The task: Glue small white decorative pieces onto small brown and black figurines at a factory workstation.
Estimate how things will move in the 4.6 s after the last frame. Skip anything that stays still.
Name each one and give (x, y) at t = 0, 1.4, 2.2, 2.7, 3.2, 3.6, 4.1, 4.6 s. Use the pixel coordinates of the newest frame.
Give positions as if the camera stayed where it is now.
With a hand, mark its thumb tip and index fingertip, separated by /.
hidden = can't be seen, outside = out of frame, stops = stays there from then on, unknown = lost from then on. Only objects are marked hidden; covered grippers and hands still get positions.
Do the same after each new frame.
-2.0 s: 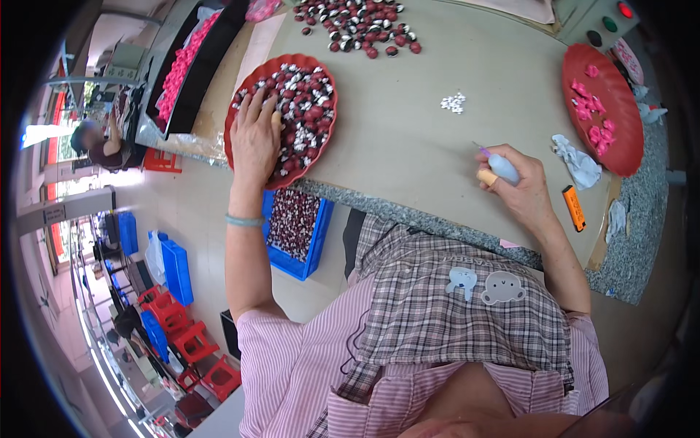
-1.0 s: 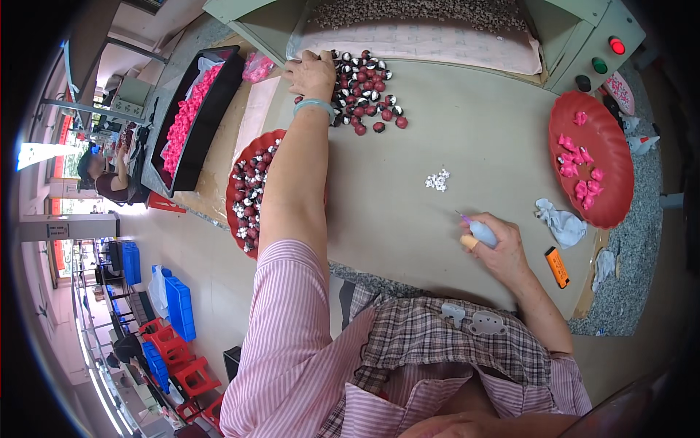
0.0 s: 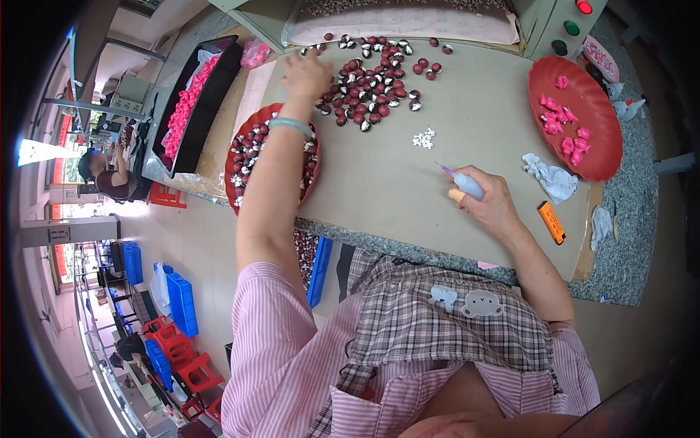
glue bottle with purple nozzle: (467, 185) (490, 168) (490, 177) (488, 187) (481, 192) (477, 196) (475, 150) (451, 151)
brown and black figurine: hidden (415, 153) (423, 188) (426, 191) (426, 193) (427, 194) (402, 187) (393, 189)
left hand: (326, 62)/(317, 54) (400, 165)/(416, 138) (413, 188)/(423, 174) (420, 195)/(427, 179) unknown
right hand: (458, 195)/(455, 179) (485, 172)/(481, 155) (478, 190)/(494, 148) (484, 190)/(493, 153) (476, 195)/(485, 158) (468, 200)/(476, 171) (457, 157)/(461, 144) (443, 156)/(439, 145)

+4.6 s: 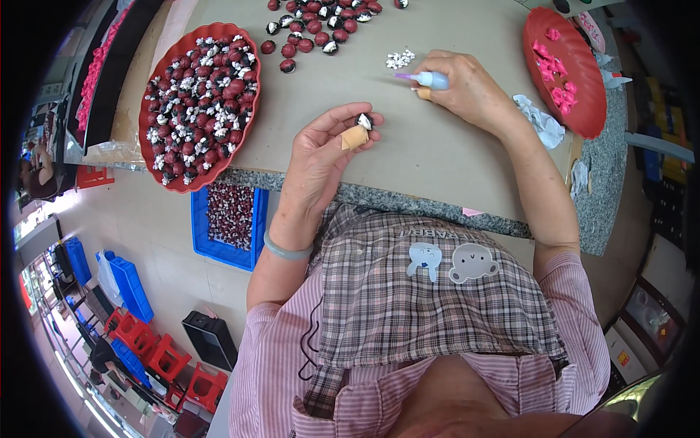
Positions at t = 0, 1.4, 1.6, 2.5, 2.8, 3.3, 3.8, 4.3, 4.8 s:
glue bottle with purple nozzle: (433, 80) (450, 134) (450, 128) (482, 116) (493, 119) (502, 125) (496, 130) (501, 118) (445, 59)
brown and black figurine: (364, 122) (400, 130) (385, 117) hidden hidden hidden hidden hidden hidden
brown and black figurine: hidden hidden hidden (383, 87) (403, 117) (406, 122) (409, 125) (397, 119) (382, 117)
small white decorative piece: hidden (403, 130) (390, 118) hidden hidden hidden hidden hidden hidden
left hand: (360, 130)/(367, 106) (392, 142)/(400, 120) (381, 128)/(387, 96) (377, 94)/(383, 75) (395, 120)/(405, 98) (404, 130)/(410, 105) (408, 135)/(416, 111) (394, 126)/(402, 105) (380, 124)/(388, 103)
right hand: (423, 85)/(418, 71) (412, 135)/(418, 129) (419, 132)/(418, 119) (470, 127)/(467, 102) (471, 128)/(480, 95) (494, 131)/(505, 82) (486, 133)/(501, 86) (488, 125)/(500, 93) (429, 65)/(429, 49)

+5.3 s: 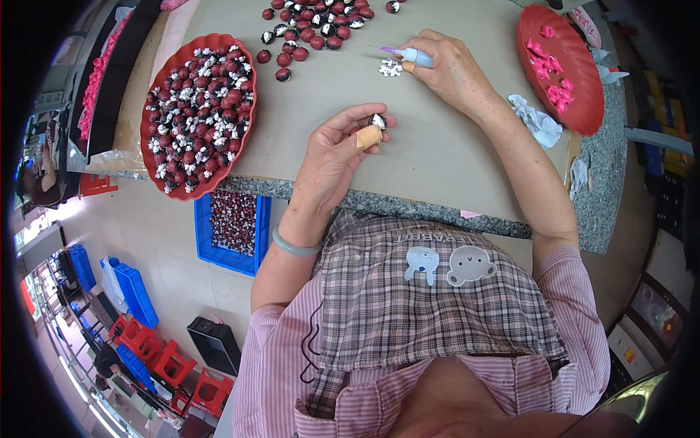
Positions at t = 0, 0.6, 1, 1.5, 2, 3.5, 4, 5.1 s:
glue bottle with purple nozzle: (417, 57) (409, 62) (459, 96) (453, 129) (448, 133) (480, 126) (495, 126) (484, 137)
brown and black figurine: (377, 122) (370, 125) (390, 120) (402, 132) (402, 134) hidden hidden hidden
brown and black figurine: hidden hidden hidden hidden hidden (386, 117) (401, 131) (406, 137)
small white decorative piece: hidden hidden (416, 111) (411, 131) (405, 133) hidden hidden hidden
left hand: (375, 130)/(382, 107) (368, 129)/(378, 111) (385, 133)/(395, 106) (393, 146)/(406, 119) (385, 149)/(408, 119) (377, 116)/(383, 99) (397, 135)/(402, 116) (401, 141)/(406, 123)
right hand: (407, 64)/(406, 53) (407, 65)/(405, 57) (426, 108)/(420, 104) (422, 133)/(418, 128) (417, 138)/(411, 131) (471, 133)/(469, 110) (488, 132)/(500, 87) (468, 146)/(486, 105)

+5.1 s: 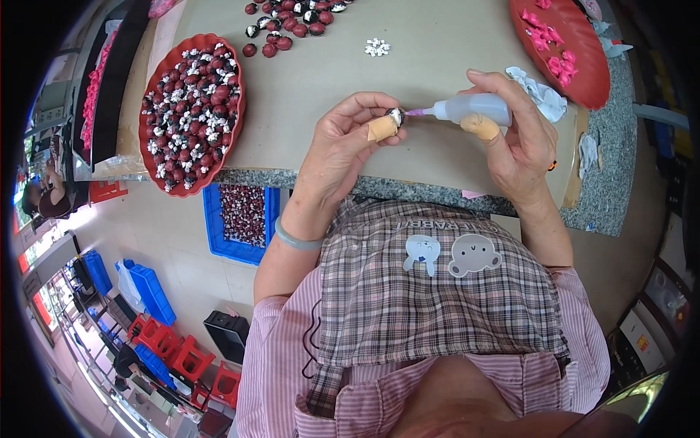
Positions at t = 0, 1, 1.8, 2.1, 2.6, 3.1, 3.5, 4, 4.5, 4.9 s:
glue bottle with purple nozzle: (476, 109) (410, 36) (445, 66) (447, 103) (448, 125) (450, 136) (458, 122) (458, 125) (467, 100) (488, 89)
brown and black figurine: (395, 116) (355, 108) (372, 107) (385, 112) (396, 118) (399, 123) (302, 86) hidden hidden hidden
brown and black figurine: hidden hidden hidden hidden hidden hidden hidden hidden (360, 76) (389, 99)
small white decorative piece: hidden hidden (404, 80) (401, 109) (403, 116) (403, 123) hidden hidden hidden hidden
left hand: (390, 121)/(395, 101) (351, 115)/(357, 94) (367, 115)/(373, 92) (380, 120)/(384, 97) (395, 129)/(395, 104) (387, 131)/(399, 107) (318, 84)/(326, 56) (322, 35)/(322, 23) (338, 71)/(356, 58) (371, 101)/(386, 79)
right hand: (459, 120)/(474, 74) (393, 45)/(399, 33) (416, 84)/(405, 76) (420, 112)/(414, 103) (418, 124)/(418, 116) (409, 134)/(413, 122) (423, 126)/(422, 109) (424, 129)/(425, 114) (459, 108)/(458, 82) (476, 95)/(483, 59)

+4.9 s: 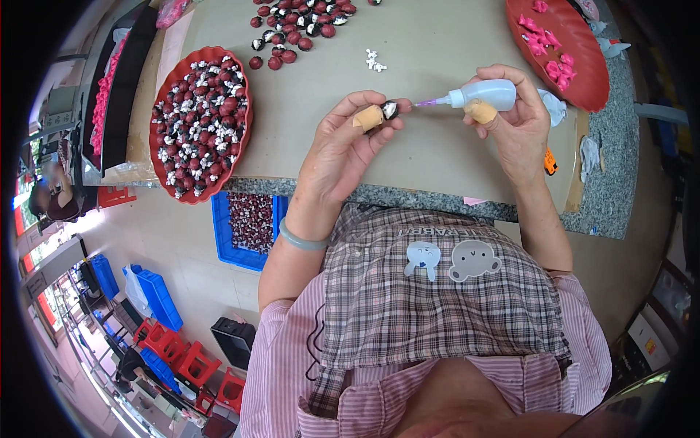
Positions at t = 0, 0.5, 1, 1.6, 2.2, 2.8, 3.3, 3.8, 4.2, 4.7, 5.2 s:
glue bottle with purple nozzle: (485, 96) (486, 104) (481, 113) (475, 118) (440, 73) (398, 70) (435, 68) (447, 114) (443, 135) (446, 124) (463, 130)
brown and black figurine: (389, 109) (390, 114) (396, 118) (399, 121) (350, 115) (351, 117) (368, 117) (392, 124) (396, 126) (344, 104) hidden
small white decorative piece: hidden hidden hidden hidden hidden hidden (396, 91) (402, 120) (401, 125) (353, 104) hidden
left hand: (372, 112)/(386, 90) (380, 115)/(391, 95) (390, 124)/(398, 101) (395, 126)/(404, 105) (343, 121)/(351, 100) (341, 125)/(350, 103) (363, 125)/(373, 102) (386, 136)/(401, 109) (388, 139)/(403, 113) (326, 124)/(341, 91) (280, 64)/(274, 53)
right hand: (472, 103)/(478, 67) (485, 107)/(487, 64) (477, 113)/(483, 69) (457, 125)/(471, 79) (419, 85)/(418, 62) (391, 75)/(388, 63) (405, 88)/(398, 86) (412, 121)/(411, 116) (411, 129)/(412, 120) (406, 126)/(406, 109) (426, 132)/(428, 121)

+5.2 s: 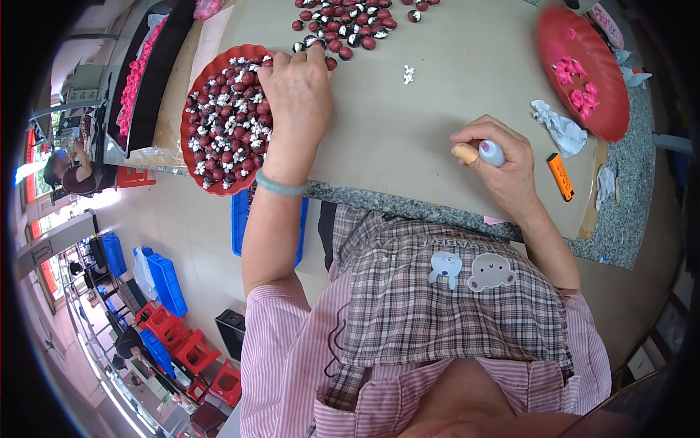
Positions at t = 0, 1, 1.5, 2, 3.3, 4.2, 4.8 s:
glue bottle with purple nozzle: (491, 152) (513, 122) (505, 134) (498, 139) (449, 82) (464, 144) (476, 132)
brown and black figurine: hidden (421, 132) (424, 137) (427, 140) (391, 131) (421, 141) (365, 105)
small white decorative piece: hidden hidden hidden hidden (417, 95) (428, 140) (370, 109)
left hand: (322, 69)/(318, 58) (415, 136)/(424, 117) (422, 143)/(429, 123) (426, 145)/(432, 126) (389, 139)/(395, 115) (416, 150)/(425, 129) (376, 111)/(382, 84)
right hand: (456, 151)/(459, 140) (494, 134)/(507, 94) (500, 139)/(510, 92) (483, 146)/(497, 102) (425, 96)/(419, 93) (440, 147)/(445, 139) (451, 141)/(447, 120)

